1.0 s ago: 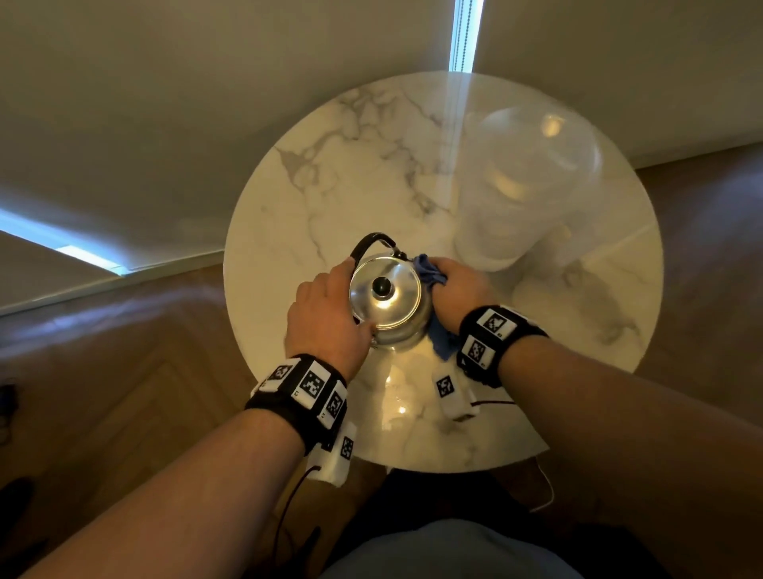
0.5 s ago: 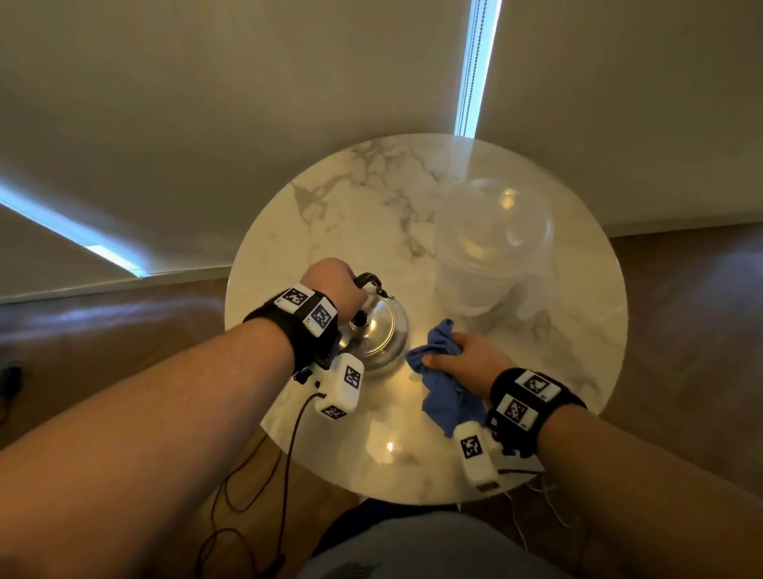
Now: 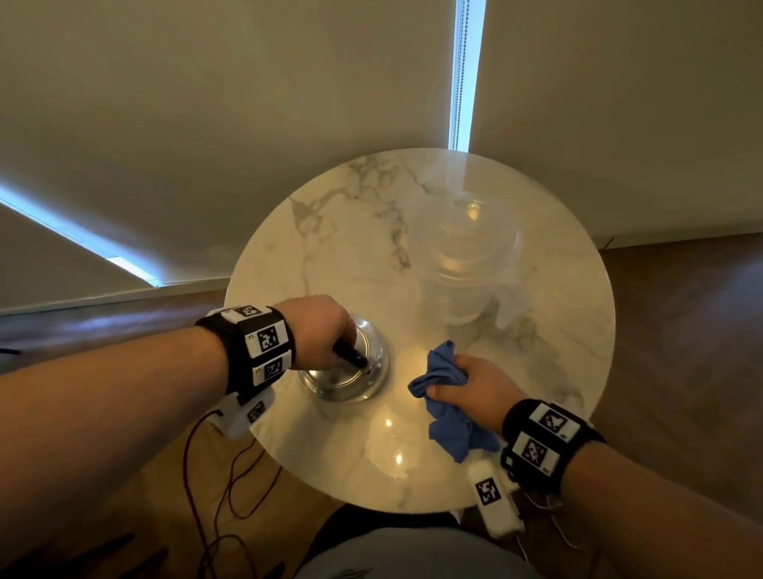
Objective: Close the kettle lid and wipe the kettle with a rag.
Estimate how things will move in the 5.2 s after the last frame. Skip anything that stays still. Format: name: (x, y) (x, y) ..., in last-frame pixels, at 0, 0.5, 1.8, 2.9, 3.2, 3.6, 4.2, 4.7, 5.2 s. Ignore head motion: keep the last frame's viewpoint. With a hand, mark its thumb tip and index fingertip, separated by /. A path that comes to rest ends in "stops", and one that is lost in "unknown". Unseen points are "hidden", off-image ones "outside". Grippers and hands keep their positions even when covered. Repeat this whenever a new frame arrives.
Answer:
steel kettle with black handle: (347, 361) (351, 365) (354, 364) (352, 363) (352, 361) (353, 359) (349, 360) (346, 367) (354, 319)
blue rag: (448, 404) (438, 419) (352, 326) (373, 338) (391, 383) (371, 420) (421, 393) (418, 389) (420, 382)
left hand: (355, 362)/(348, 353) (317, 365)/(338, 376) (335, 379)/(327, 341) (334, 379)/(324, 342) (337, 378)/(326, 338) (335, 378)/(325, 343) (331, 379)/(320, 338) (322, 346)/(329, 346) (339, 294)/(342, 287)
right hand: (431, 387)/(436, 383) (423, 406)/(427, 406) (357, 329)/(342, 320) (369, 330)/(360, 334) (393, 376)/(386, 365) (374, 412)/(365, 402) (422, 365)/(413, 366) (402, 366)/(409, 358) (421, 355)/(417, 351)

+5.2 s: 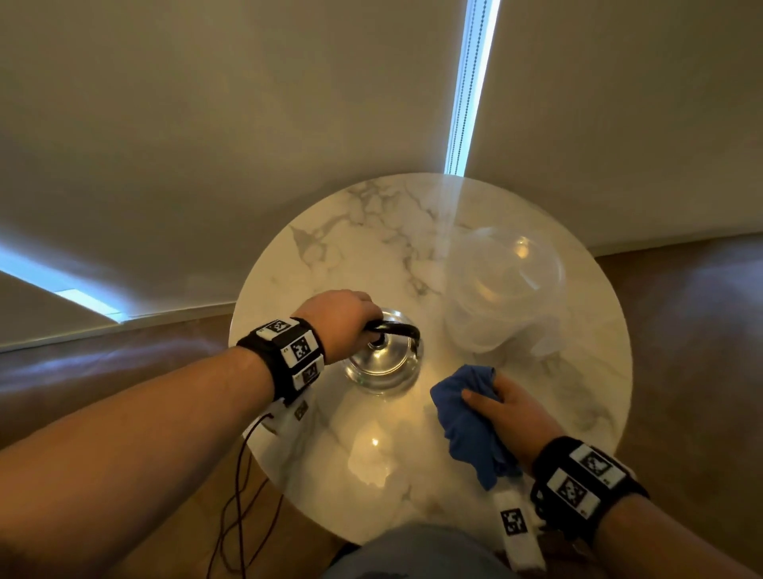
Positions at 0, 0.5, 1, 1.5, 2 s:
steel kettle with black handle: (384, 356) (379, 318) stops
blue rag: (471, 421) (480, 415) (557, 439) (578, 408) (571, 409)
left hand: (379, 335)/(379, 326) (374, 290)/(374, 278) (533, 416)/(538, 409) (561, 403)/(562, 370) (541, 502)/(554, 467)
right hand: (469, 392)/(462, 388) (480, 379)/(472, 368) (544, 405)/(551, 388) (589, 437)/(596, 396) (593, 468)/(579, 433)

